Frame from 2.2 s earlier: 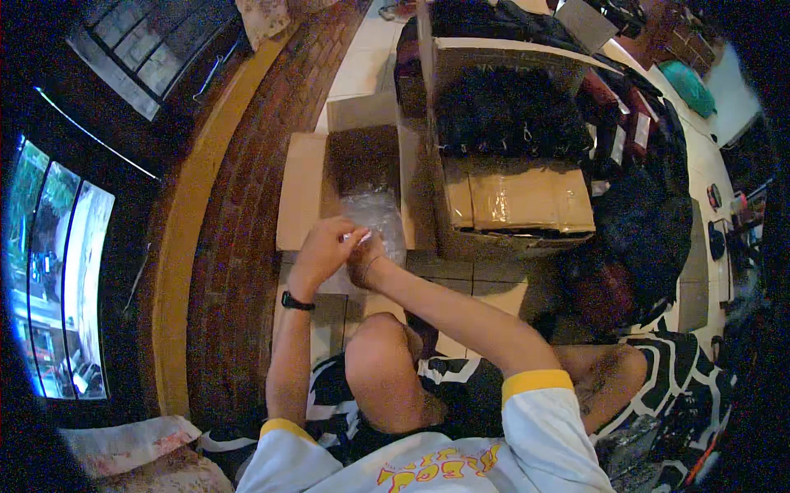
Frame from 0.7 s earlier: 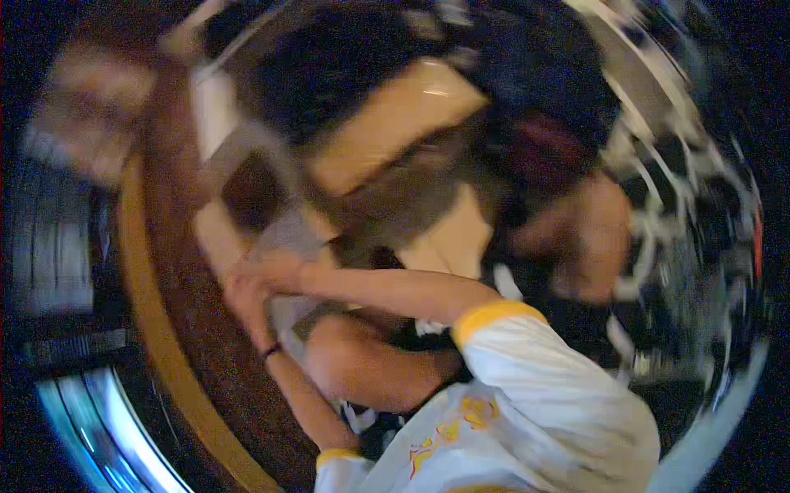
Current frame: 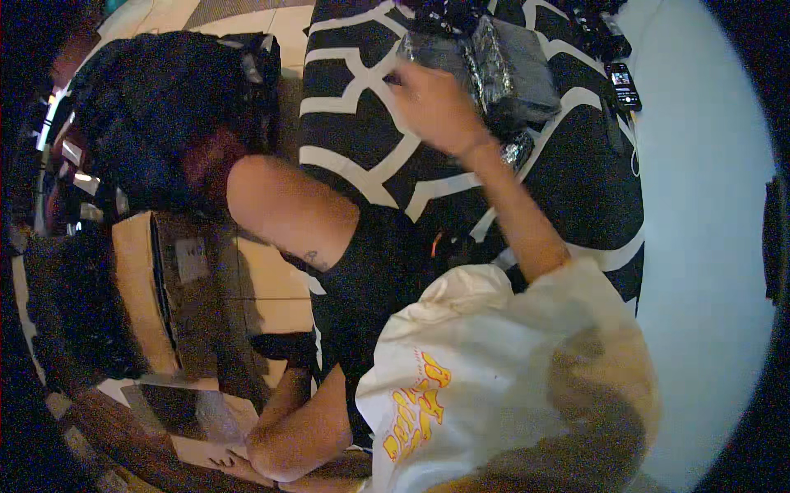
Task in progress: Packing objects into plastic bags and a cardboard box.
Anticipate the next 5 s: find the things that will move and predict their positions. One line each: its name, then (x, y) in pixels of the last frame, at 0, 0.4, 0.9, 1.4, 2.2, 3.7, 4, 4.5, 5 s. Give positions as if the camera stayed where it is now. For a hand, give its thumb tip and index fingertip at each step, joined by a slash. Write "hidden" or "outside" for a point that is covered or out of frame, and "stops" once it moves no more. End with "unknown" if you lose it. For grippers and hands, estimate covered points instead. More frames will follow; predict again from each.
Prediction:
black rolled pouch: (516, 152) (506, 168) (506, 116) (91, 328) (105, 379) (115, 369) (118, 351) (125, 377) (115, 387)
clear plastic bag: (516, 152) (505, 170) (506, 116) (91, 328) (105, 379) (104, 341) (109, 325) (121, 335) (114, 349)
left hand: (217, 446)/(210, 453) (178, 466)/(167, 481) (170, 456)/(156, 441) (115, 338)/(93, 294) (137, 362)/(97, 348) (175, 363)/(144, 318) (146, 335)/(134, 326) (143, 395)/(124, 384) (129, 426)/(120, 408)
right hand: (384, 92)/(385, 70) (488, 153)/(517, 137) (441, 134)/(442, 78) (73, 244)/(60, 218) (150, 327)/(104, 292) (118, 166)/(118, 175) (129, 129)/(127, 101) (114, 227)/(123, 219) (116, 228)/(127, 207)

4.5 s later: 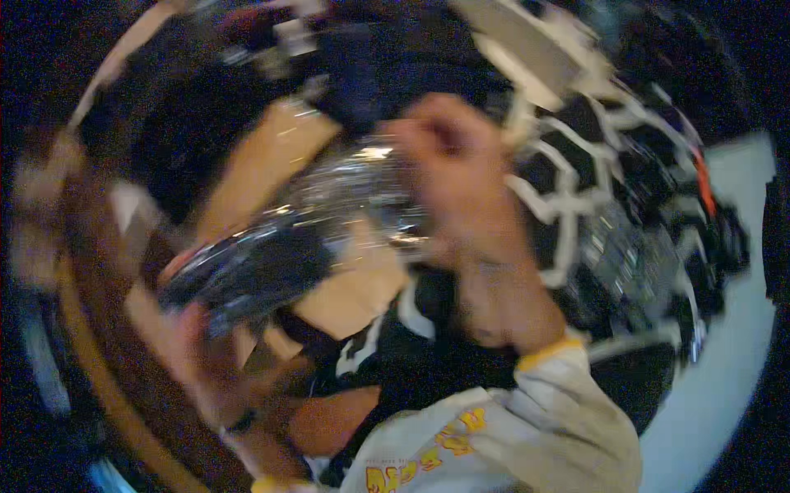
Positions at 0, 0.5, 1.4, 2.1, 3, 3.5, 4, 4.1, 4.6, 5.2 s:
black rolled pouch: (253, 274) (237, 270) (231, 231) (215, 225) (288, 233) (319, 360) (309, 192) (309, 183) (285, 157) (258, 86)
clear plastic bag: (302, 234) (290, 240) (268, 219) (249, 208) (192, 259) (123, 222) (120, 236) (136, 235) (143, 333) (161, 333)
left hand: (220, 286)/(192, 242) (163, 291)/(160, 255) (168, 243)/(178, 226) (164, 245)/(170, 223) (135, 245)/(150, 215) (26, 273)/(31, 232) (90, 288)/(91, 249) (95, 295)/(97, 258) (92, 362)/(90, 335) (92, 352)/(92, 323)
right hand: (389, 132)/(394, 134) (402, 141)/(421, 137) (365, 206)/(367, 183) (350, 189)/(354, 180) (334, 202)/(298, 216) (326, 323)/(300, 347) (341, 183)/(293, 190) (342, 176)/(292, 185) (310, 157)/(266, 168) (264, 81)/(260, 71)

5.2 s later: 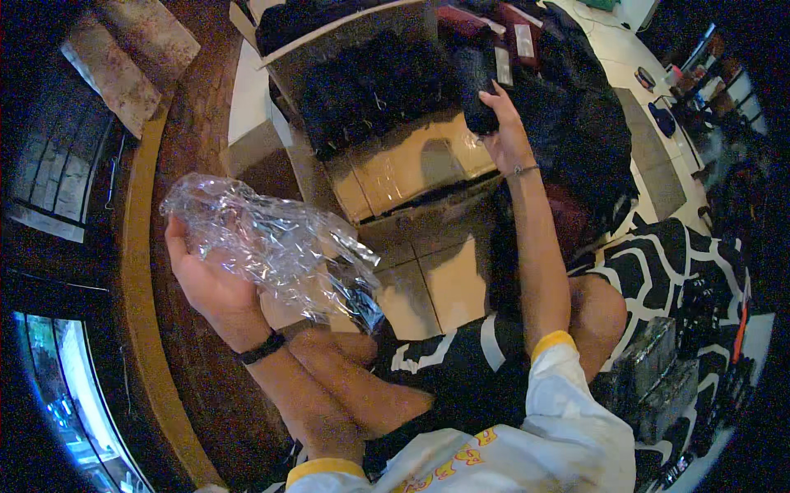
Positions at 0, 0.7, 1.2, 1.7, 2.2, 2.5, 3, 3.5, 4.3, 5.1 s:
black rolled pouch: (476, 94) (442, 51) (435, 61) hidden hidden hidden hidden hidden hidden hidden
clear plastic bag: (272, 246) (271, 252) (274, 244) (389, 219) (485, 239) (525, 272) (528, 271) (514, 301) (489, 240) (490, 250)
left hand: (172, 218)/(191, 191) (171, 222)/(191, 194) (166, 221)/(181, 194) (351, 169)/(355, 159) (497, 219)/(483, 216) (474, 186)/(474, 201) (482, 206)/(478, 218) (472, 194)/(463, 194) (417, 178)/(422, 177) (460, 218)/(457, 210)
right hand: (485, 93)/(477, 81) (436, 51)/(455, 36) (470, 36)/(473, 34) (453, 151)/(437, 149) (518, 204)/(506, 188) (536, 177)/(527, 178) (533, 182)/(532, 181) (531, 181)/(531, 180) (494, 231)/(495, 189) (488, 234)/(484, 206)

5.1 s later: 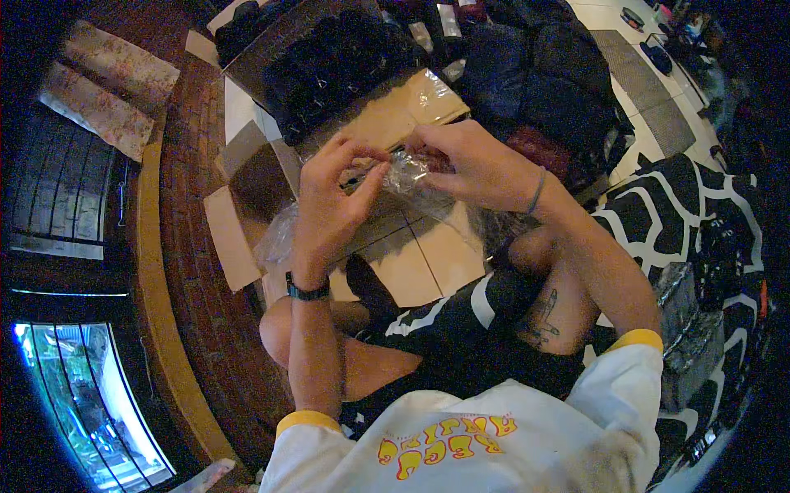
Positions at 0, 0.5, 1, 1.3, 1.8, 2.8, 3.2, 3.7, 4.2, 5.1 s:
clear plastic bag: (426, 191) (395, 196) (426, 180) (432, 170) (438, 171) (421, 140) (436, 135) (411, 122) (406, 125) (393, 146)
left hand: (382, 164)/(379, 157) (367, 152)/(367, 138) (370, 157)/(374, 166) (367, 145)/(382, 161) (412, 155)/(415, 177) (371, 141)/(388, 155) (408, 149)/(414, 171) (381, 140)/(387, 147) (379, 145)/(378, 150) (369, 165)/(358, 174)
right hand: (424, 177)/(414, 149) (417, 206)/(408, 184) (426, 113)/(414, 117) (442, 81)/(432, 100) (457, 65)/(457, 78) (430, 105)/(434, 100) (445, 90)/(443, 86) (434, 117)/(431, 118) (438, 119)/(432, 115) (446, 137)/(447, 133)

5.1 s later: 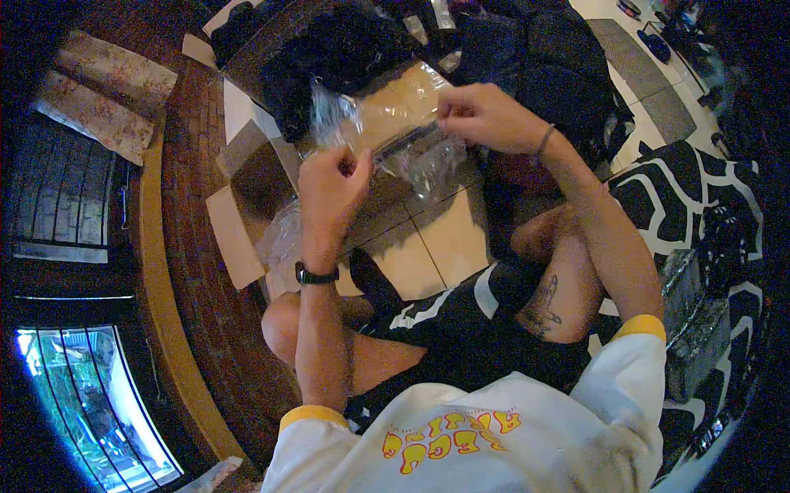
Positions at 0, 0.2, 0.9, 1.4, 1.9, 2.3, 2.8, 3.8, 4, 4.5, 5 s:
clear plastic bag: (389, 138) (414, 182) (428, 222) (400, 170) (428, 172) (435, 195) (437, 223) (414, 174) (409, 168) (395, 178) (460, 203)
left hand: (366, 158)/(355, 167) (413, 174)/(405, 159) (429, 196)/(422, 191) (362, 127)/(380, 127) (369, 131)/(389, 141) (383, 140)/(396, 130) (353, 142)/(374, 133) (358, 135)/(392, 107) (357, 138)/(386, 97) (339, 133)/(390, 102) (432, 159)/(467, 130)
right hand: (442, 126)/(443, 123) (441, 170)/(437, 163) (456, 173)/(452, 165) (434, 128)/(427, 126) (440, 95)/(432, 110) (436, 122)/(417, 108) (456, 118)/(436, 123) (438, 114)/(423, 100) (446, 115)/(428, 92) (367, 169)/(352, 107) (482, 105)/(471, 88)

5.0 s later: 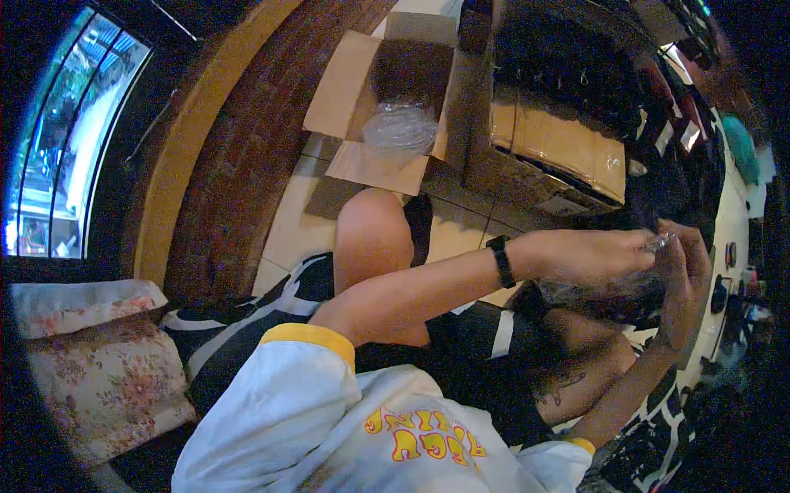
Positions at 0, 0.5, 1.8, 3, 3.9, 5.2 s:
clear plastic bag: (605, 281) (606, 253) (409, 136) (396, 138) (398, 130) (454, 194)
left hand: (656, 262)/(664, 260) (575, 228)/(581, 224) (379, 109)/(371, 109) (380, 115)/(374, 115) (370, 117)/(364, 119) (525, 78)/(527, 76)
right hand: (668, 247)/(666, 226) (675, 266)/(664, 247) (455, 168)/(438, 141) (394, 156)/(391, 141) (382, 138)/(382, 133) (516, 451)/(535, 457)

